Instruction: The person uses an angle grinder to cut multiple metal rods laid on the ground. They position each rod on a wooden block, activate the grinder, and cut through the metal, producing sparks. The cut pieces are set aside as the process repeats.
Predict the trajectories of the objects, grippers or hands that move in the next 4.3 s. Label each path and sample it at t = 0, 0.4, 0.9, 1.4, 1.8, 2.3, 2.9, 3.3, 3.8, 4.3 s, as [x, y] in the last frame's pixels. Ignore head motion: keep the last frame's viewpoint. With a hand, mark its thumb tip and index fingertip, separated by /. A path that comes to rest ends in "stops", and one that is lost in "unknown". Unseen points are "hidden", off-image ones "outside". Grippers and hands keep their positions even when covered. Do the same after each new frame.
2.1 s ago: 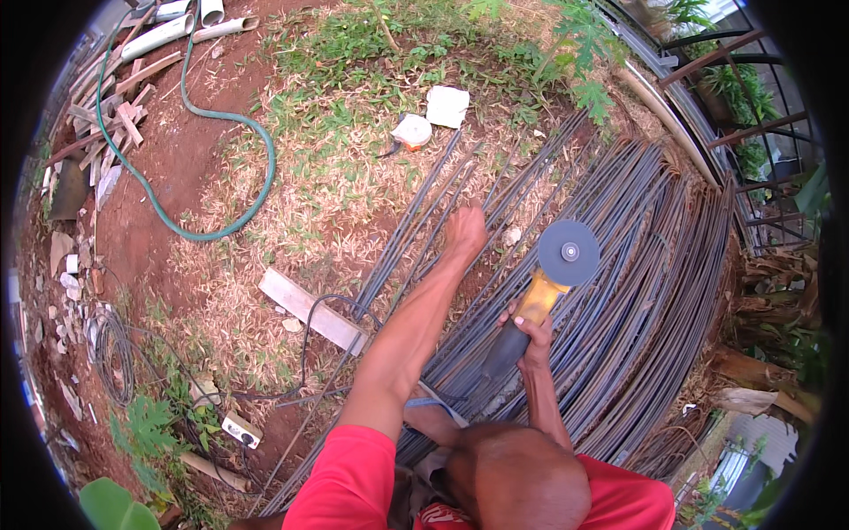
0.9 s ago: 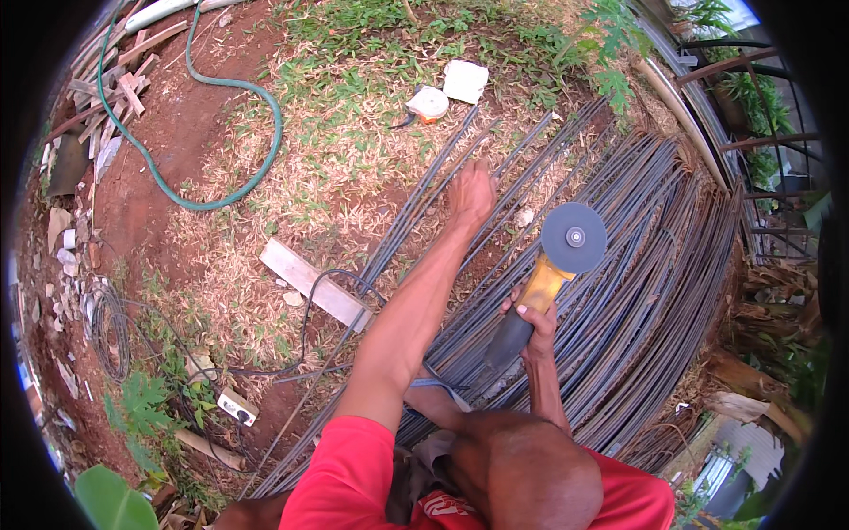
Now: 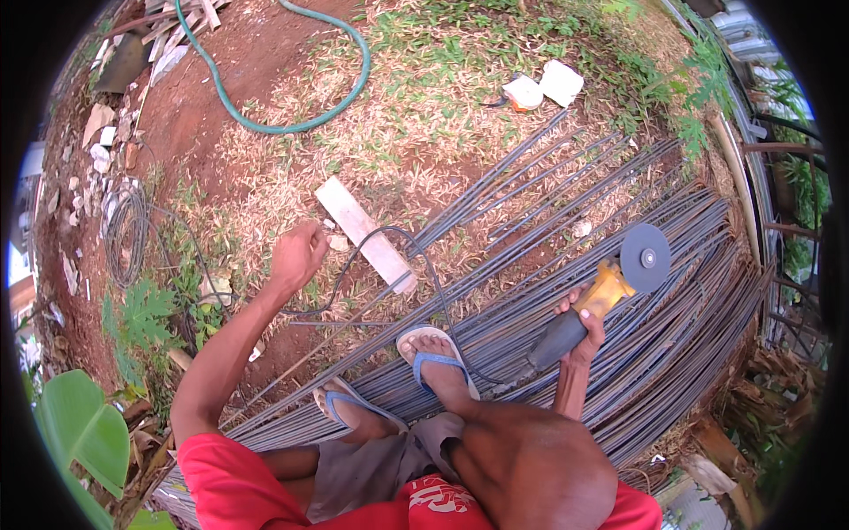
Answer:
yellow angle grinder: [604, 294] [618, 294] [595, 290] [576, 284] [566, 288] [567, 291] [563, 292] [553, 292] [553, 291] [548, 296]
long steel rod: [377, 299] [377, 299] [367, 293] [379, 287] [383, 291] [383, 287] [388, 282] [388, 282] [392, 280] [388, 288]
left hand: [324, 241]/[318, 241] [317, 359]/[309, 356] [309, 363]/[304, 335] [290, 367]/[281, 364] [319, 347]/[316, 345] [303, 355]/[298, 355] [342, 326]/[337, 330] [354, 315]/[347, 322] [360, 309]/[356, 317] [360, 311]/[354, 315]
right hand: [584, 313]/[585, 284] [598, 313]/[600, 280] [572, 314]/[576, 280] [552, 310]/[554, 274] [541, 311]/[543, 277] [542, 315]/[545, 282] [536, 316]/[540, 283] [529, 316]/[530, 290] [528, 314]/[530, 285] [524, 320]/[526, 296]

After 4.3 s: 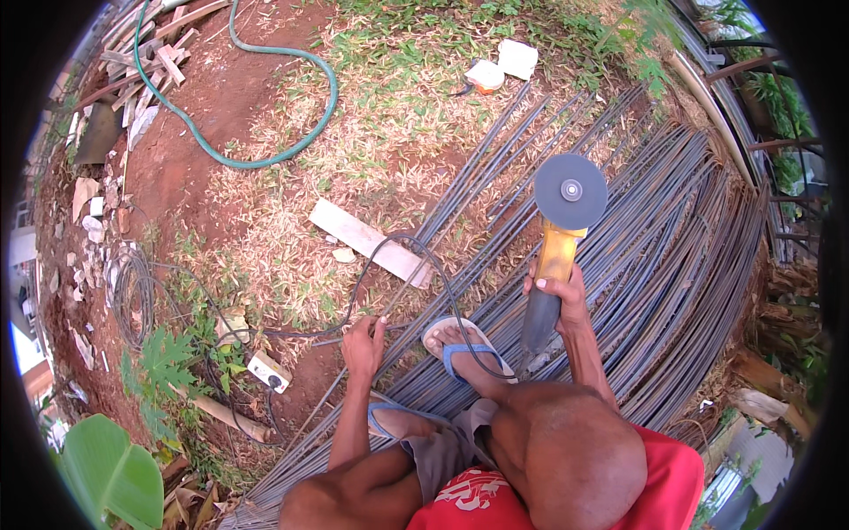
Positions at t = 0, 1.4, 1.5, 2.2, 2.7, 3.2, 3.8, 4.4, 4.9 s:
yellow angle grinder: [557, 254] [498, 258] [498, 262] [567, 265] [563, 266] [563, 267] [562, 266] [553, 260] [522, 254]
black power cord: [382, 244] [398, 324] [400, 325] [388, 317] [388, 317] [388, 317] [388, 317] [388, 317] [377, 320]
left hand: [380, 319]/[374, 325] [396, 293]/[389, 285] [399, 297]/[393, 293] [436, 222]/[419, 214] [437, 223]/[423, 216] [431, 201]/[424, 210] [408, 198]/[409, 197] [360, 294]/[357, 291] [361, 340]/[353, 340]
right hand: [541, 283]/[537, 261] [493, 294]/[498, 256] [490, 297]/[495, 261] [551, 292]/[556, 266] [547, 294]/[552, 268] [548, 294]/[553, 273] [546, 293]/[552, 269] [540, 286]/[542, 262] [513, 283]/[514, 244]

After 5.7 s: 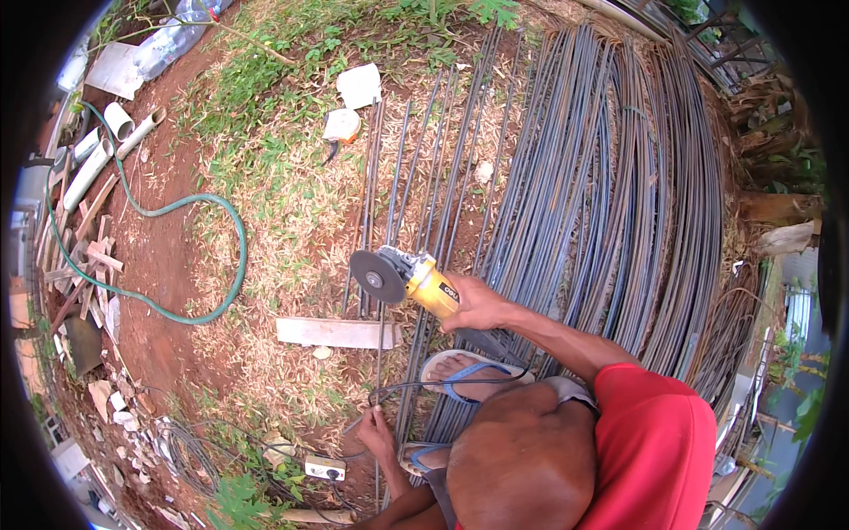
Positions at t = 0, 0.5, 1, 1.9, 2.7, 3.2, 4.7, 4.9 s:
yellow angle grinder: [431, 289] [440, 288] [435, 287] [436, 282] [441, 280] [431, 274] [438, 258] [444, 262]
long steel rod: [379, 358] [379, 359] [363, 389] [360, 399] [365, 406] [362, 410] [370, 407] [371, 407]
black power cord: [381, 391] [386, 389] [374, 406] stops
left hand: [377, 407]/[381, 411] [383, 403]/[383, 407] [387, 398]/[390, 405] [390, 394]/[394, 401] [392, 392]/[397, 399] [388, 390]/[393, 396] [389, 380]/[393, 386] [389, 380]/[394, 386]
right hand: [441, 329]/[433, 289] [454, 322]/[440, 280] [457, 310]/[444, 275] [459, 305]/[439, 270] [463, 303]/[444, 273] [457, 296]/[434, 266] [465, 278]/[440, 257] [471, 278]/[445, 261]

